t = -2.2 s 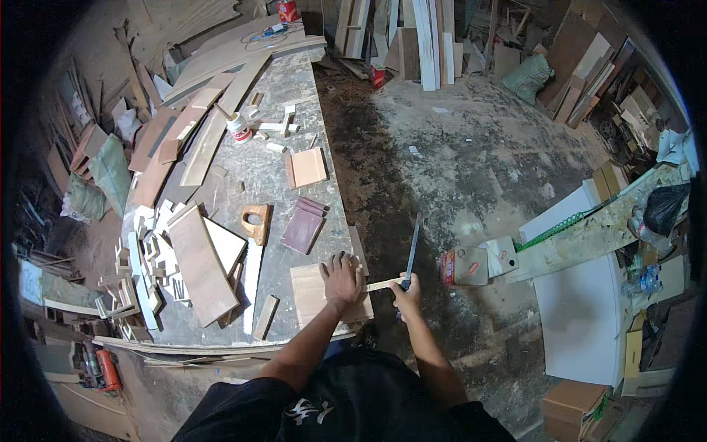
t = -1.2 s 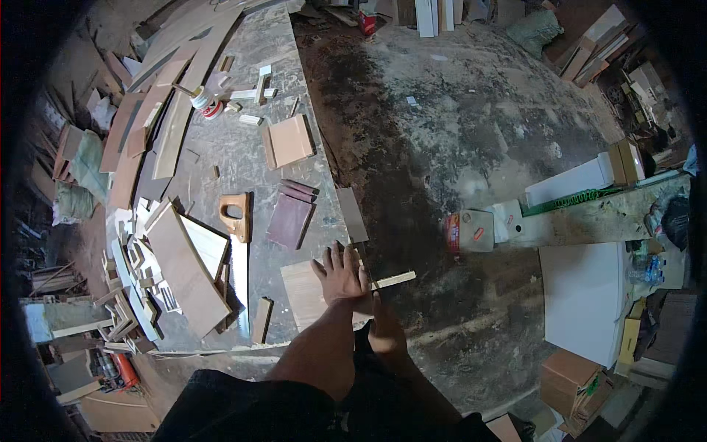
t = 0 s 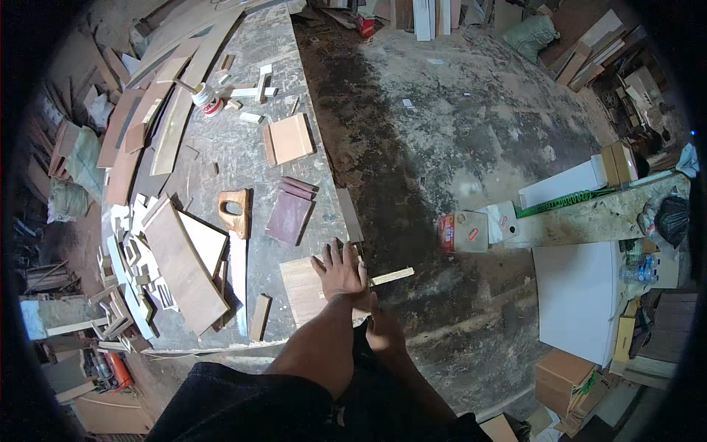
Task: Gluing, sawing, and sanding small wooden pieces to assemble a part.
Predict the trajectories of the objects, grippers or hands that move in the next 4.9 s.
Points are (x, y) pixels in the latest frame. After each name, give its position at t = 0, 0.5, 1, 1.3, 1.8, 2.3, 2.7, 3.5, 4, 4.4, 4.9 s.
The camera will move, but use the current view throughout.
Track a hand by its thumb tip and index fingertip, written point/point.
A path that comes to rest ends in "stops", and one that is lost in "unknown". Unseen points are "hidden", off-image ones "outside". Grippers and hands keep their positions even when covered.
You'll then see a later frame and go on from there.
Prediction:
narrow metal saw with black handle: (370, 278) (368, 278) (370, 281) (372, 280) (373, 285) (377, 290) (371, 288) (421, 306) (420, 286) (441, 265) (428, 234)
thin pale wooden strip: (387, 277) (385, 278) (386, 277) (389, 276) (389, 276) (393, 276) (391, 274) (388, 269) (383, 270) (379, 265) (380, 265)
right hand: (373, 323)/(374, 296) (371, 324)/(374, 294) (374, 326)/(377, 297) (376, 323)/(380, 294) (377, 327)/(380, 305) (374, 325)/(378, 319) (370, 322)/(376, 319) (397, 337)/(404, 338) (404, 330)/(413, 327) (424, 311)/(431, 309) (415, 278)/(421, 278)

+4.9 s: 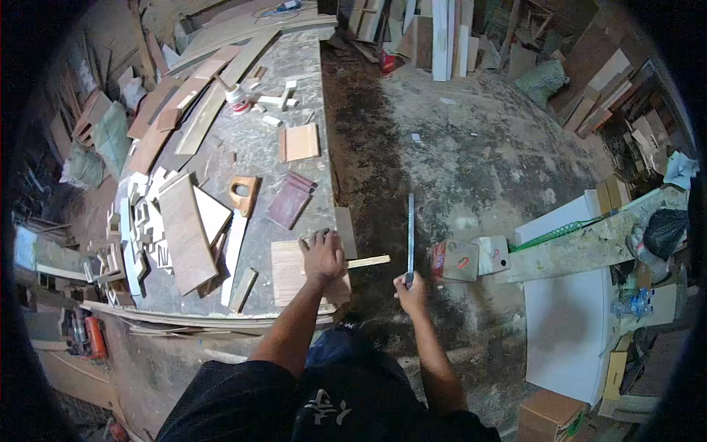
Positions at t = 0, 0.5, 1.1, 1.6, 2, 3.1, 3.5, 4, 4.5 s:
narrow metal saw with black handle: (411, 239) (415, 237) (453, 256) (401, 250) (403, 246) (379, 249) (375, 255) (378, 256) (378, 261)
thin pale wooden strip: (363, 262) (353, 258) (382, 260) (355, 270) (358, 269) (367, 256) (369, 262) (364, 265) (365, 271)
square plywood board: (310, 272) (310, 272) (294, 274) (300, 283) (305, 281) (309, 269) (310, 269) (305, 269) (304, 270)
left hand: (340, 252)/(333, 233) (339, 271)/(317, 228) (302, 304)/(308, 246) (308, 312)/(323, 260) (314, 307)/(331, 260) (320, 299)/(334, 249) (319, 303)/(334, 252) (312, 305)/(329, 255) (317, 305)/(328, 259)
right hand: (395, 278)/(401, 280) (392, 248)/(404, 250) (420, 265)/(427, 265) (373, 263)/(386, 265) (374, 262)/(386, 265) (359, 259)/(362, 257) (360, 262)/(358, 262) (355, 266)/(355, 265) (359, 271)/(359, 270)

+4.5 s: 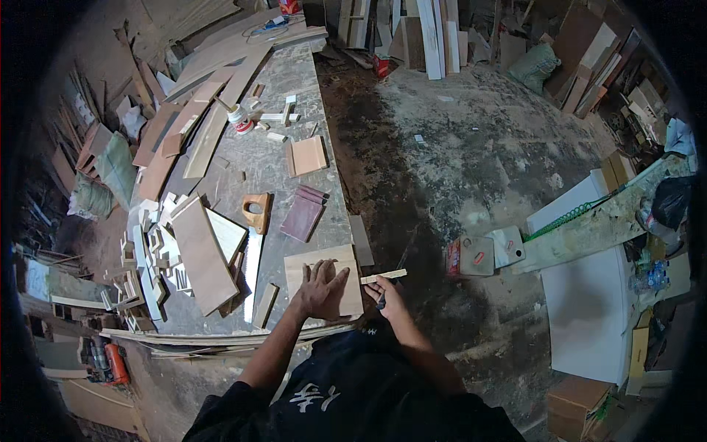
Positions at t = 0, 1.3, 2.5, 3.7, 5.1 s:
narrow metal saw with black handle: (395, 265) (396, 265) (396, 266) (398, 295) (367, 294)
left hand: (339, 314)/(346, 268) (353, 269)/(346, 248) stops
right hand: (377, 277)/(377, 276) (378, 277)/(377, 280) (378, 283)/(378, 284) (401, 302)/(398, 308) (369, 330)/(381, 311)

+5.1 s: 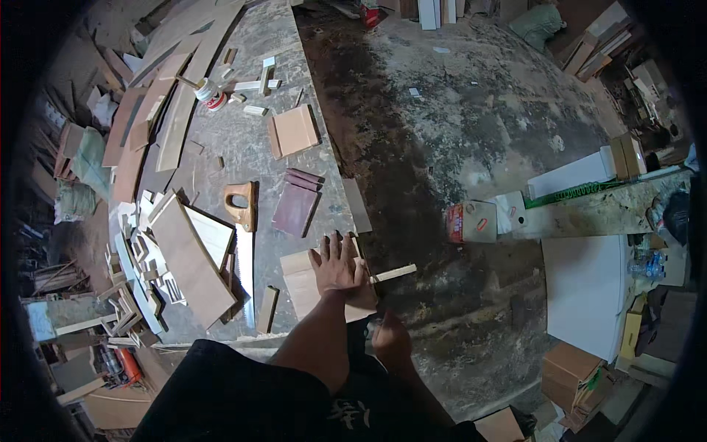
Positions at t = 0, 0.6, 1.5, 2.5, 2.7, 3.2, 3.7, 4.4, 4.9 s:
narrow metal saw with black handle: (374, 287) (374, 284) (375, 215) (371, 277) stops
right hand: (378, 325)/(390, 305) (377, 324)/(385, 322) (369, 292)/(380, 281) (376, 310)/(385, 302) (377, 309)/(383, 309) (373, 310)/(381, 309) (373, 306)/(379, 304) (376, 302)/(382, 297) (371, 306)/(379, 307)

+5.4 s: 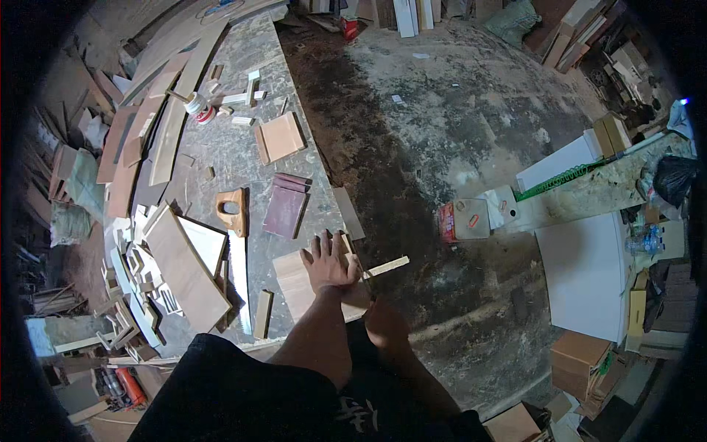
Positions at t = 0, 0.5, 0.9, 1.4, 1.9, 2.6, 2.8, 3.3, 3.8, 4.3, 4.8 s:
right hand: (369, 307)/(374, 311) (366, 310)/(371, 311) (372, 312)/(380, 309) (374, 319)/(382, 318) (370, 319)/(377, 318) (376, 326)/(380, 329) (378, 325)/(385, 322) (360, 302)/(373, 285) (369, 311)/(373, 302) (368, 309)/(370, 304) (373, 318)/(379, 316)

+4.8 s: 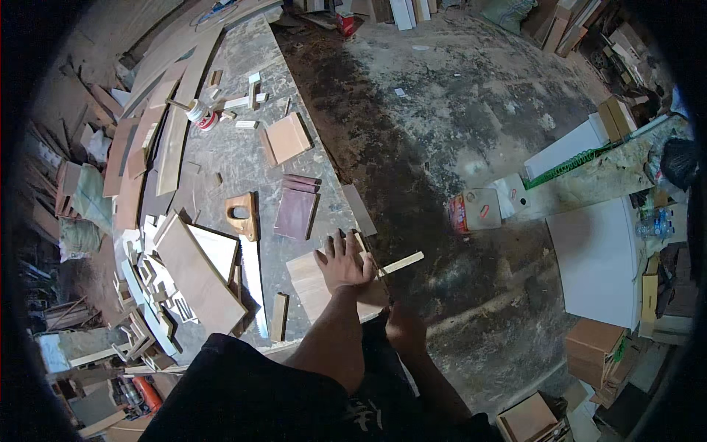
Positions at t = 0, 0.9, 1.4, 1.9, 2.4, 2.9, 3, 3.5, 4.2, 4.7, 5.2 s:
narrow metal saw with black handle: (383, 278) (376, 261) (376, 259) (377, 259) (382, 262) (382, 270) (378, 276) (380, 273) (382, 271) (377, 271) (380, 265)
right hand: (390, 315)/(396, 313) (384, 286)/(391, 282) (383, 287)/(388, 286) (384, 288)/(389, 286) (387, 295)/(390, 296) (384, 307)/(388, 308) (382, 315)/(387, 314) (380, 304)/(385, 304) (386, 304)/(388, 307) (379, 305)/(383, 305) (387, 308)/(390, 309)

